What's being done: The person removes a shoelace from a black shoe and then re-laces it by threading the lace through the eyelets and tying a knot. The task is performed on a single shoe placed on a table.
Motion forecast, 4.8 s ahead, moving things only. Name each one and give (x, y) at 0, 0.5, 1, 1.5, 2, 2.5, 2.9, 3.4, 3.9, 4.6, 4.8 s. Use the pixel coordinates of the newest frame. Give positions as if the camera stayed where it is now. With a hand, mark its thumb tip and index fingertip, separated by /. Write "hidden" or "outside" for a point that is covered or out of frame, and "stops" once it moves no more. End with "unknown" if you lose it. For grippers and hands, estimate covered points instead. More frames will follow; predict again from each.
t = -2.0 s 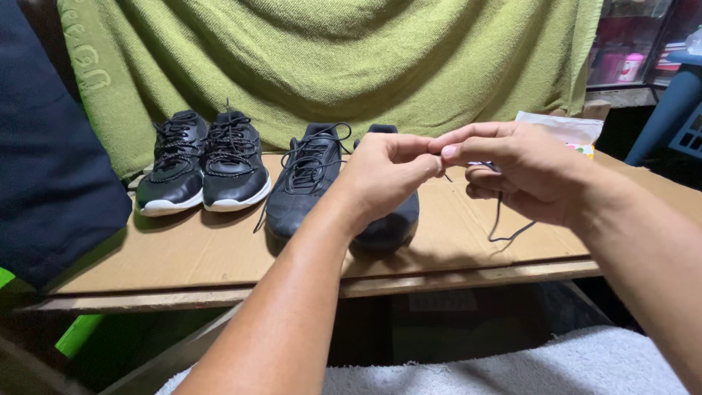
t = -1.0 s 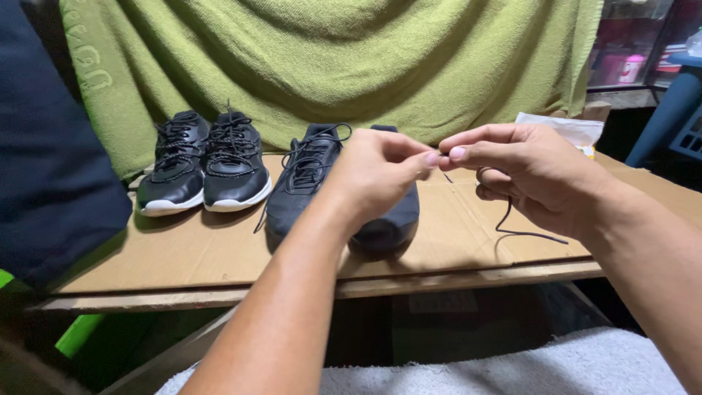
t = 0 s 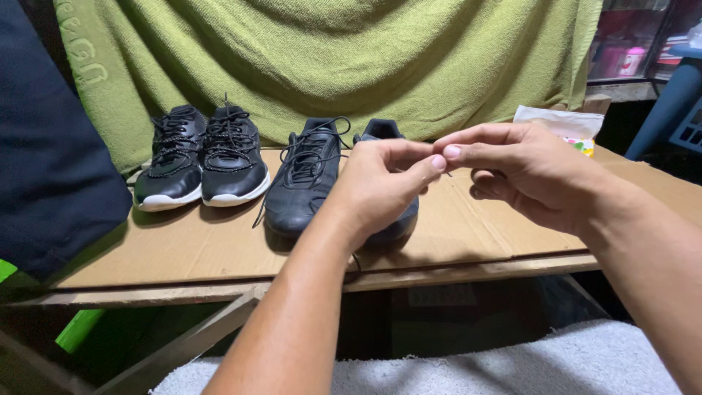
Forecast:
all-black leather shoe: (395, 208) (395, 208) (395, 208) (394, 191) (394, 191) (394, 191) (396, 189) (401, 187) (402, 188) (399, 192) (396, 190)
left hand: (438, 163)/(436, 159) (433, 156)/(433, 157) (380, 168)/(373, 179) (394, 187)/(380, 186) (397, 186)/(380, 178) (397, 187)/(385, 180) (402, 182)/(388, 180) (405, 181)/(395, 183) (415, 185)/(378, 160) (396, 182)/(358, 165) (400, 183)/(361, 160)
right hand: (459, 149)/(444, 150) (457, 152)/(442, 154) (410, 171)/(389, 159) (408, 193)/(404, 175) (410, 192)/(407, 176) (409, 191)/(406, 174) (415, 176)/(408, 172) (421, 176)/(412, 172) stops

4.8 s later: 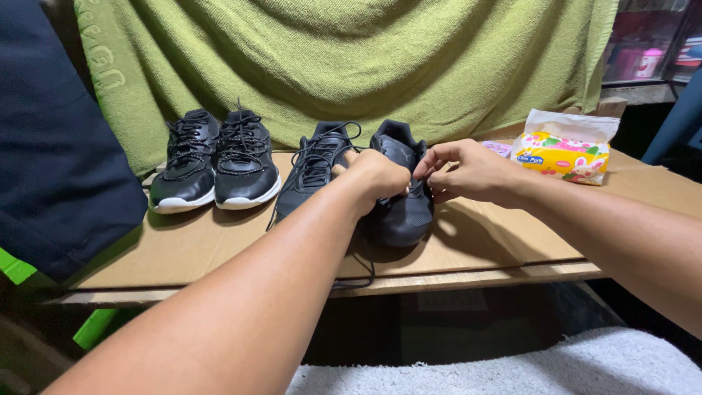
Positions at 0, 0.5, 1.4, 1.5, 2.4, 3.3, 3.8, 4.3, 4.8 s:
left hand: (406, 189)/(368, 166) (413, 196)/(373, 153) (413, 191)/(388, 160) (412, 187)/(385, 157) (409, 196)/(391, 172) (408, 194)/(383, 169) (412, 191)/(385, 165) (396, 180)/(403, 178) (420, 192)/(408, 180)

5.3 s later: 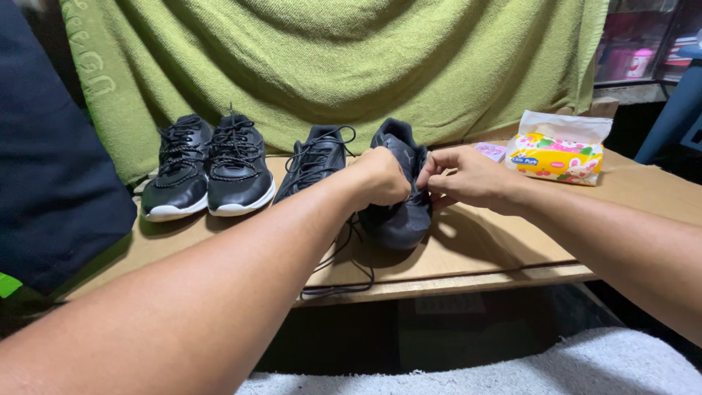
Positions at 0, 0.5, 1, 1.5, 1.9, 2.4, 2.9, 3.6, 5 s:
black shoelace: (367, 269) (365, 271) (365, 272) (365, 271) (361, 272) (368, 272) (369, 271) (367, 272) (419, 244)
left hand: (402, 192)/(392, 186) (400, 201)/(382, 191) (408, 199)/(400, 193) (401, 195)/(403, 193) (394, 199)/(389, 195) (408, 202)/(390, 174) (402, 200)/(407, 192) (407, 196)/(396, 192) (379, 149)/(384, 157)
right hand: (423, 181)/(422, 187) (419, 188)/(411, 190) (420, 190)/(408, 192) (421, 185)/(408, 188) (420, 187)/(411, 190) (426, 188)/(420, 189) (413, 182)/(424, 185) (411, 179)/(417, 176) (531, 86)/(513, 90)

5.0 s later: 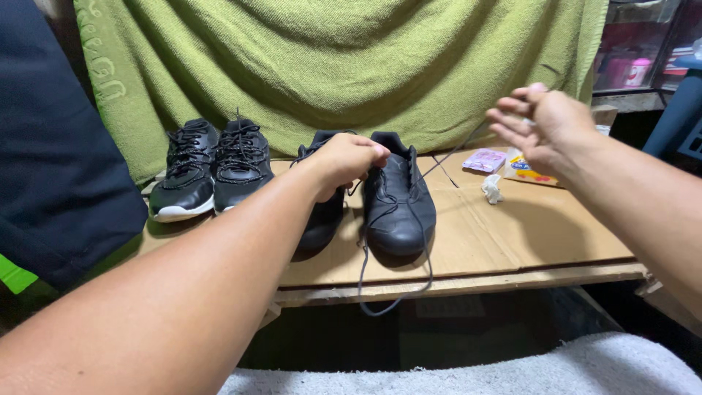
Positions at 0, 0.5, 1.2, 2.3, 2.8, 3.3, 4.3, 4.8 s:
black shoelace: (422, 247) (435, 247) (443, 243) (413, 197) (434, 170) (455, 163) (445, 177) (436, 178)
all-black leather shoe: (398, 202) (398, 202) (402, 197) (403, 202) (403, 198) (410, 194) (412, 193) (403, 197)
left hand: (383, 152)/(388, 160) (372, 164)/(370, 161) (402, 205)/(383, 202) (387, 152)/(394, 136) (405, 179)/(391, 152) (406, 195)/(387, 165) (386, 177)/(382, 168) (371, 164)/(361, 170)
right hand: (533, 92)/(515, 95) (515, 152)/(513, 139) (418, 188)/(426, 191) (424, 182)/(429, 190) (470, 146)/(454, 158) (534, 115)/(507, 117) (459, 157)/(450, 138) (449, 167)/(441, 174)

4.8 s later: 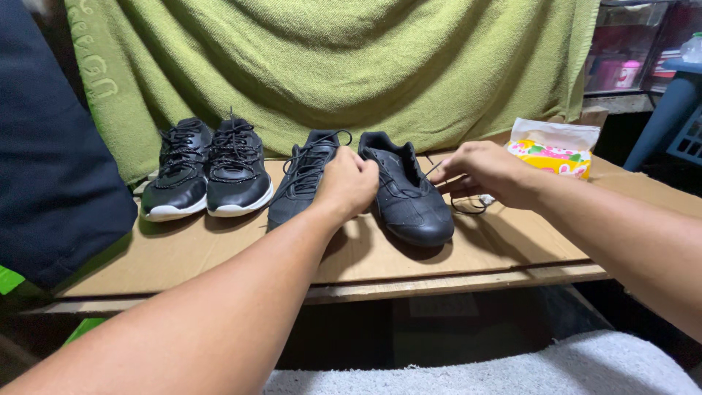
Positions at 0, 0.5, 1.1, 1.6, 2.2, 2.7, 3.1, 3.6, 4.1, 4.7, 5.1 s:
black shoelace: (433, 176) (439, 172) (452, 185) (425, 179) (410, 180) (435, 166) (420, 170) (421, 141) (438, 164) (437, 159) (430, 163)
left hand: (369, 162)/(359, 168) (351, 152)/(359, 172) (331, 133)/(335, 134) (349, 168)/(351, 177) (412, 160)/(416, 176) (423, 182)/(424, 196) (422, 144)/(430, 157) (438, 150)/(442, 160) (435, 195)/(441, 207) (388, 159)/(404, 168) (411, 147)/(418, 159)
right hand: (446, 165)/(439, 172) (467, 162)/(468, 174) (478, 173)/(479, 186) (451, 200)/(458, 208) (416, 195)/(409, 191) (473, 131)/(463, 142) (431, 175)/(418, 174) (436, 162)/(425, 163) (464, 148)/(463, 151) (467, 142)/(457, 150) (436, 169)/(424, 172)

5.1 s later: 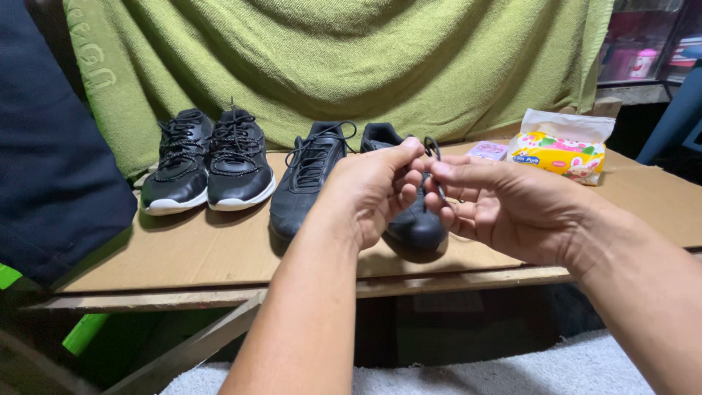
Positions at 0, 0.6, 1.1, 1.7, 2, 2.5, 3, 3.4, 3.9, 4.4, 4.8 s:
black shoelace: (433, 159) (442, 171) (443, 163) (445, 156) (443, 154) (440, 151) (441, 160) (447, 171) (444, 197) (453, 201) (461, 197)
left hand: (413, 142)/(420, 155) (416, 159)/(422, 168) (427, 152)/(431, 172) (436, 174)/(442, 180) (433, 168)/(443, 177) (435, 172)/(447, 176) (440, 185)/(448, 198) (412, 216)/(415, 227) (426, 239)/(428, 254) (455, 174)/(450, 193) (452, 220)/(449, 226)
right hand: (439, 166)/(427, 168) (442, 184)/(439, 177) (448, 147)/(455, 147) (454, 153)/(453, 157) (450, 149)/(452, 155) (447, 148)/(429, 158) (447, 154)/(433, 166) (465, 140)/(448, 156) (458, 153)/(443, 167) (464, 133)/(441, 151) (475, 131)/(461, 141)

